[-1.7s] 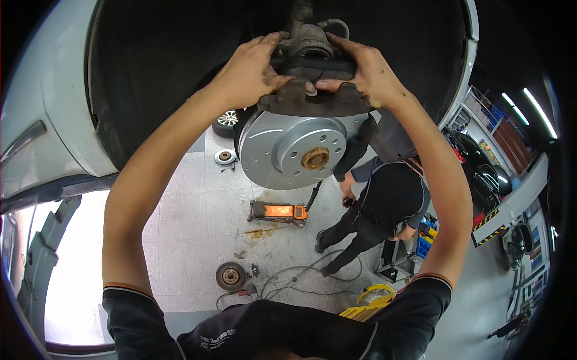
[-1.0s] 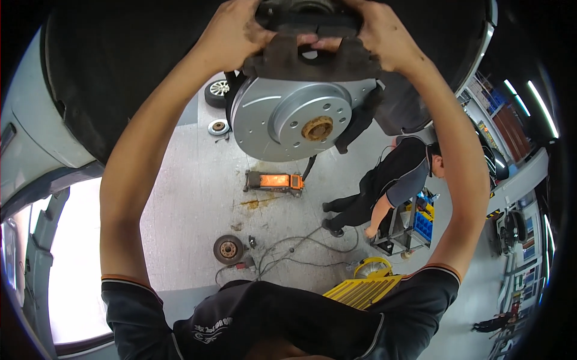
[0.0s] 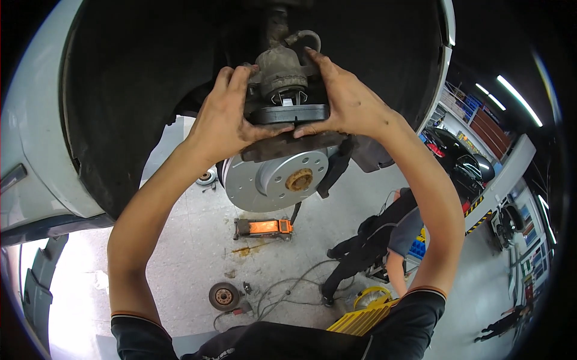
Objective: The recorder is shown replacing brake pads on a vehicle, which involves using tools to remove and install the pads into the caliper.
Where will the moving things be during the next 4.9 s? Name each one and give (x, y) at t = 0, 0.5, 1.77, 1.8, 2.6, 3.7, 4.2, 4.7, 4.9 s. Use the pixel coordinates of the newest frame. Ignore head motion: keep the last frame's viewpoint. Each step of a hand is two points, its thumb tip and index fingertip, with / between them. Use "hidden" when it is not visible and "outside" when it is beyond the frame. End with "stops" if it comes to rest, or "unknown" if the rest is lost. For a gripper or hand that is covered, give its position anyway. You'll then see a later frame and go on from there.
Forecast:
dark brake pad with metal spring clip: (290, 113) (291, 115) (297, 143) (298, 144) (300, 134) (301, 134) (295, 136) stops
grey metal brake caliper: (287, 94) (285, 94) (289, 112) stops
left hand: (277, 129)/(255, 67) (280, 131)/(254, 65) (280, 154)/(259, 81) (279, 154)/(259, 81) (284, 147)/(260, 77) (272, 141)/(260, 77) (271, 144)/(258, 80) (275, 146)/(262, 88) (272, 143)/(264, 83)
right hand: (297, 133)/(309, 50) (299, 125)/(304, 51) (303, 144)/(309, 60) (304, 144)/(310, 61) (307, 138)/(306, 61) (311, 136)/(310, 63) (301, 142)/(311, 63) (300, 146)/(312, 67) (304, 142)/(307, 69)

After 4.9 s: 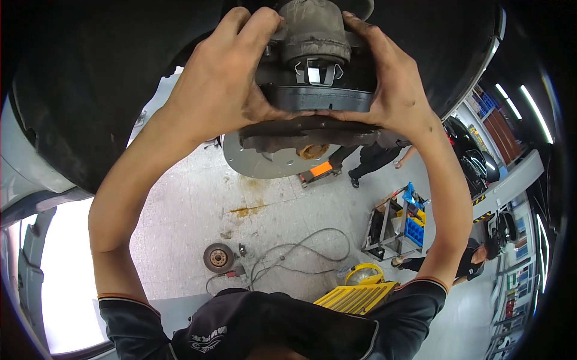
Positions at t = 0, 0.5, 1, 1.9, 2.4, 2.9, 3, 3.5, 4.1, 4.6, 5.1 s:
dark brake pad with metal spring clip: (319, 98) (313, 80) (324, 32) (314, 30) (274, 159) (247, 256) (250, 268) (230, 264) (261, 273) (272, 282) (276, 280)
grey metal brake caliper: (316, 63) (310, 55) (317, 31) (311, 29) (306, 20) hidden hidden hidden hidden hidden hidden
yellow tool cabinet drawer: hidden hidden hidden hidden hidden (343, 332) (343, 332) (327, 304) (333, 304) (334, 292) (339, 288)
left hand: (287, 100)/(285, 24) (288, 92)/(277, 15) (280, 24)/outside (271, 27)/(291, 5) (243, 0)/outside (241, 245)/(254, 234) (241, 258)/(257, 259) (233, 254)/(234, 258) (265, 265)/(263, 270) (277, 275)/(275, 279) (281, 276)/(277, 279)
right hand: (327, 105)/(341, 18) (323, 91)/(342, 11) (348, 37)/(346, 8) (350, 38)/(343, 10) outside (260, 281)/(274, 275) (251, 287)/(260, 281) (296, 312)/(298, 311) (289, 312)/(289, 312) (286, 284)/(285, 285) (330, 281)/(331, 289)

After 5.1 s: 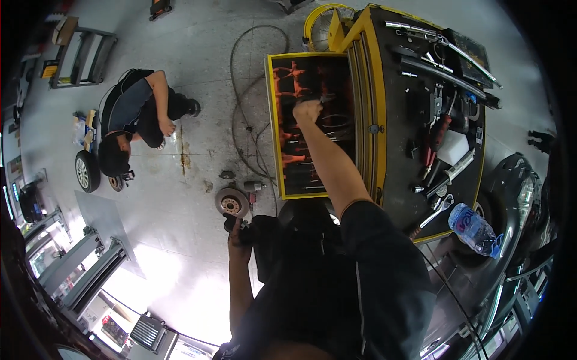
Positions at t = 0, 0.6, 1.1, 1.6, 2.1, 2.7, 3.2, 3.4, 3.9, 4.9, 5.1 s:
dark brake pad with metal spring clip: (239, 229) (234, 235) (229, 223) (188, 246) (176, 293) (168, 291) (164, 296) (161, 294) (168, 297) (149, 284) (160, 293)
pliers with dark handles: hidden hidden (315, 138) (236, 231) (229, 280) (220, 286) (215, 291) (213, 290) (253, 311) (193, 287) (194, 286)
left hand: (234, 222)/(242, 219) (231, 230)/(236, 226) (206, 225)/(226, 208) (171, 253)/(178, 231) (165, 305)/(164, 270) (173, 304)/(171, 274) (172, 313)/(166, 281) (164, 309)/(164, 279) (147, 310)/(147, 270) (154, 288)/(145, 272) (172, 295)/(143, 285)
right hand: (299, 100)/(315, 102) (297, 101)/(301, 110) (304, 130)/(300, 127) (295, 255)/(260, 248) (293, 296)/(260, 292) (279, 305)/(246, 300) (262, 322)/(237, 299) (263, 322)/(236, 299) (277, 312)/(246, 302) (246, 308)/(230, 293) (234, 305)/(222, 287)

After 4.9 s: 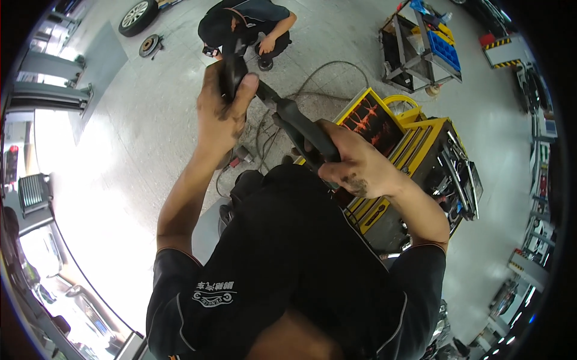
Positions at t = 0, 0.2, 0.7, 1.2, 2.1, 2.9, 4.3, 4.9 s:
dark brake pad with metal spring clip: (234, 74) (235, 89) (239, 113) (247, 127) (240, 112) (263, 126) (276, 130) (274, 134)
pliers with dark handles: (288, 115) (282, 118) (290, 137) (301, 146) (322, 124) (311, 167) (325, 166) (331, 169)
left hand: (255, 76)/(234, 67) (261, 99)/(220, 69) (169, 126)/(230, 91) (244, 168)/(245, 88) (249, 147)/(223, 76) (253, 150)/(265, 83) (262, 117)/(277, 96) (251, 123)/(276, 101)
right hand: (322, 172)/(313, 151) (298, 166)/(304, 144) (313, 167)/(312, 130) (321, 171)/(312, 136) (333, 137)/(332, 119) (347, 200)/(333, 199) (359, 189)/(347, 201) (367, 182)/(324, 189)

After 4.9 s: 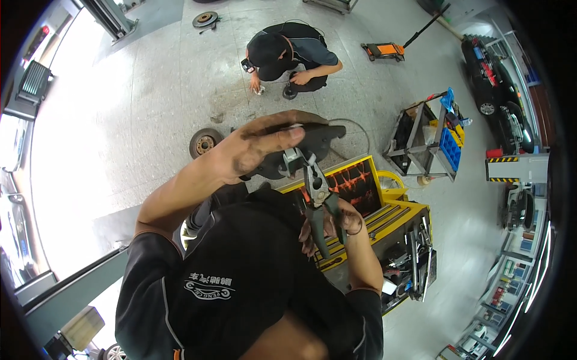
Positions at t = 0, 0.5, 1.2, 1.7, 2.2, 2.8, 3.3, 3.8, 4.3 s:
dark brake pad with metal spring clip: (296, 148) (234, 159) (228, 164) (210, 156) (87, 49) hidden hidden hidden hidden
yellow tool cabinet drawer: (344, 190) (344, 190) (344, 196) (338, 201) hidden hidden hidden hidden hidden
left hand: (289, 129)/(307, 124) (234, 144)/(242, 143) (228, 152)/(238, 150) (206, 151)/(214, 139) (82, 51)/(92, 15) unknown
right hand: (347, 221)/(306, 215) (308, 187)/(305, 195) (309, 171)/(316, 173) (282, 200)/(283, 196) (125, 87)/(124, 52) unknown

